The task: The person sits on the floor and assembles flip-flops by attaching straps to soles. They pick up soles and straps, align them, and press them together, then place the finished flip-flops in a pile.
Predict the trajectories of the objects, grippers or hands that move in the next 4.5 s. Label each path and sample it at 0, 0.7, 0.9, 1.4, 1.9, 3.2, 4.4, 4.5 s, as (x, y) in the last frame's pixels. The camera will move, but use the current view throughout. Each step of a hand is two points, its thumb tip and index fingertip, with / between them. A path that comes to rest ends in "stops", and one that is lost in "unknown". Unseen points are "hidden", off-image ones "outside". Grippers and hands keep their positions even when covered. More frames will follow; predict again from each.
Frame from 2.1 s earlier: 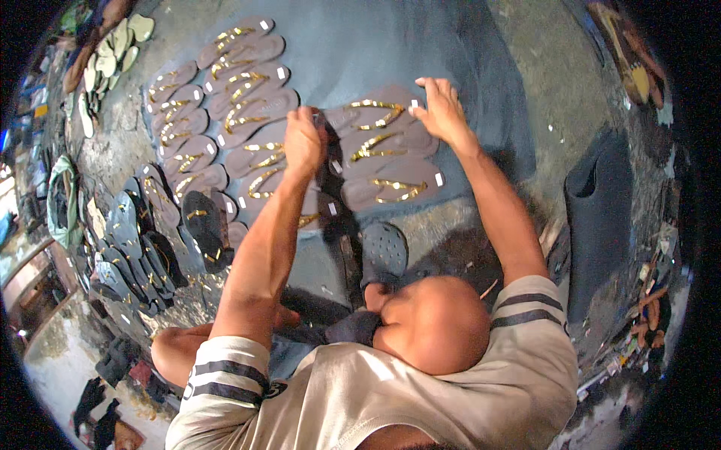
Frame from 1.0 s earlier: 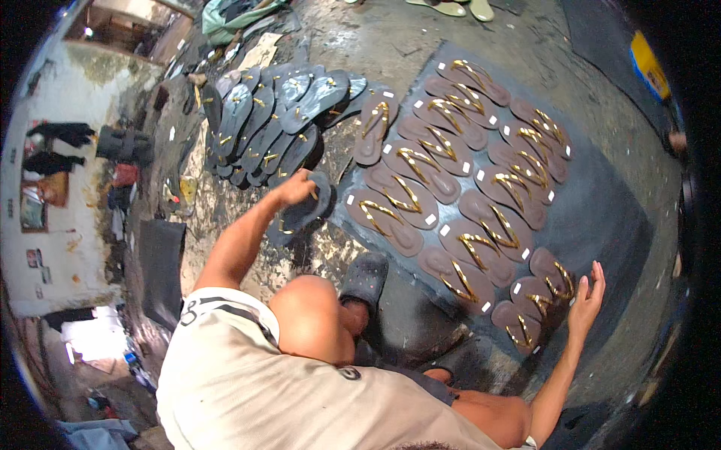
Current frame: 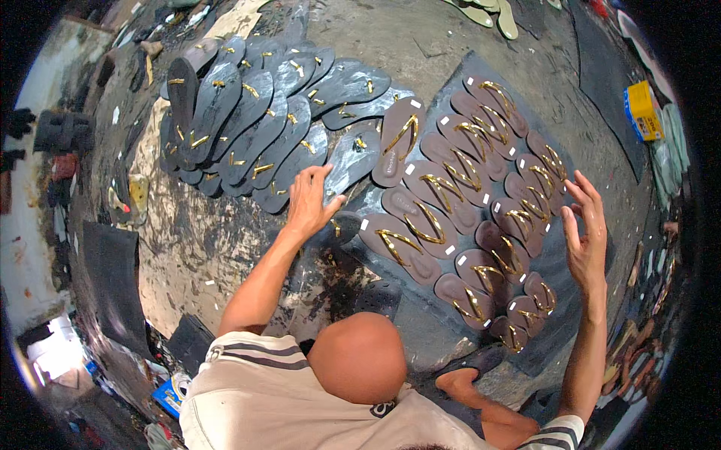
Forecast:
black-soled brown flip-flop with gold straps: (347, 88) (379, 38) (511, 168) (609, 267) (632, 272) (550, 272) stops
left hand: (343, 197)/(329, 163) (382, 35)/(365, 22) (501, 118)/(497, 88) (618, 218)/(611, 202) (605, 279)/(597, 274) (531, 253)/(525, 245) (388, 165)/(355, 126) (393, 157)/(357, 128)
right hand: (570, 212)/(571, 184) (579, 248)/(581, 230) (569, 196)/(563, 172) (630, 254)/(614, 234) (611, 291)/(611, 279) (560, 286)/(563, 278) (562, 312)/(571, 311) (566, 311)/(575, 310)

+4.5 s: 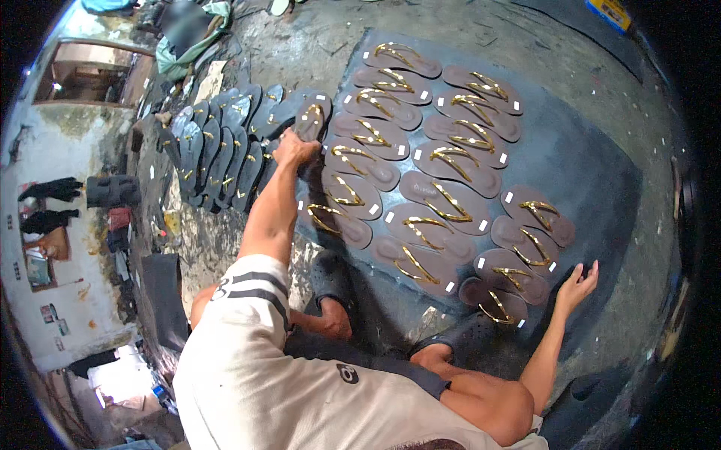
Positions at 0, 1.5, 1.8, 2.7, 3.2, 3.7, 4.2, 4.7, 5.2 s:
brown flip-flop with gold straps: (311, 121) hidden hidden (397, 200) (397, 200) (416, 182) (487, 241) (537, 232) (556, 189)
black-soled brown flip-flop with gold straps: (282, 115) (511, 196) (484, 214) (546, 190) (326, 132) (344, 128) stops
left hand: (316, 143)/(287, 131) (534, 189)/(518, 164) (525, 187)/(518, 180) (524, 234)/(519, 220) (317, 149)/(300, 137) (407, 172)/(415, 160) (496, 210)/(491, 189) (496, 239)/(494, 222) (531, 223)/(522, 205)
right hand: (582, 262)/(596, 259) (535, 230)/(528, 221) (529, 242)/(528, 213) (532, 221)/(528, 209) (571, 236)/(548, 212) (540, 218)/(530, 202) (513, 224)/(509, 205) (581, 219)/(567, 201) (539, 219)/(538, 221)

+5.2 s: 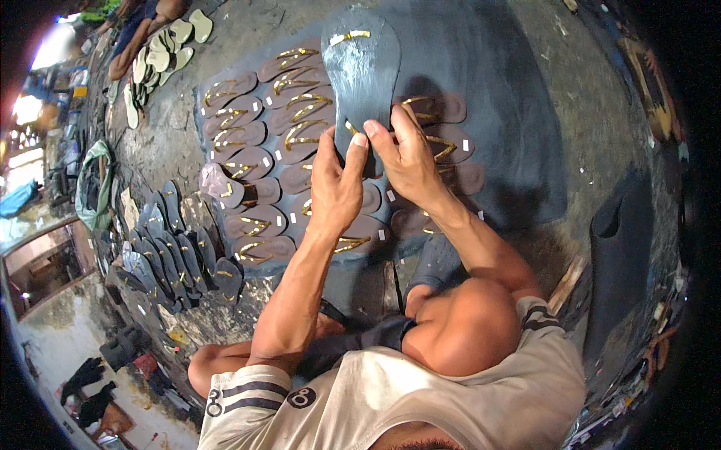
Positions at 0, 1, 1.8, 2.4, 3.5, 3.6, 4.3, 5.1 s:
black-soled flip-flop with gold straps: (228, 278) (228, 278) (228, 278) (228, 278) (228, 278) (228, 278) (228, 278) (210, 268)
brown flip-flop with gold straps: (362, 90) (385, 123) (403, 86) stops
black-soled brown flip-flop with gold straps: (221, 186) (221, 186) (221, 186) (221, 186) (396, 59) (397, 61) (378, 61) (392, 56)
left hand: (360, 139)/(352, 130) (342, 143)/(338, 131) (357, 95)/(350, 101) (245, 145)/(229, 146) (351, 70)/(346, 74) (351, 70)/(346, 74) (353, 77)/(353, 62) (202, 258)/(206, 248)
right hand: (368, 128)/(379, 128) (421, 111)/(439, 74) (442, 83)/(440, 64) (483, 103)/(486, 96) (428, 47)/(434, 35) (428, 47)/(433, 36) (416, 62)/(420, 43) (403, 62)/(397, 37)

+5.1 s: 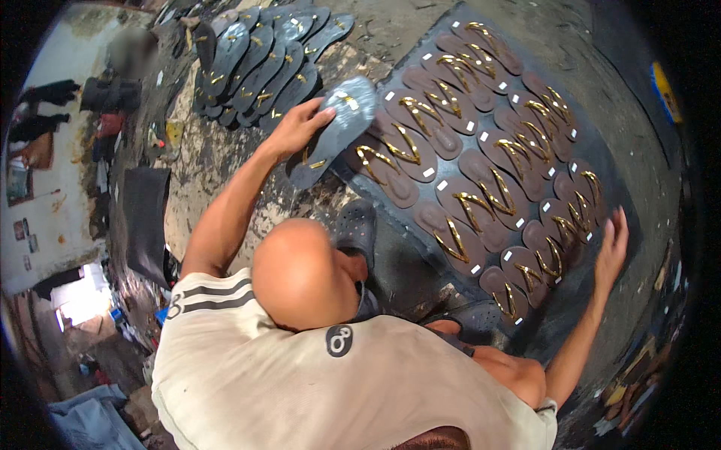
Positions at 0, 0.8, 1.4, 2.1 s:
black-soled flip-flop with gold straps: (332, 132) (602, 169) (592, 162) (592, 161)
left hand: (338, 116)/(339, 109) (575, 131)/(569, 121) (570, 134)/(566, 124) (421, 81)/(422, 65)
right hand: (609, 225)/(619, 210) (613, 200)/(621, 196) (598, 191)/(608, 184) (557, 272)/(569, 264)

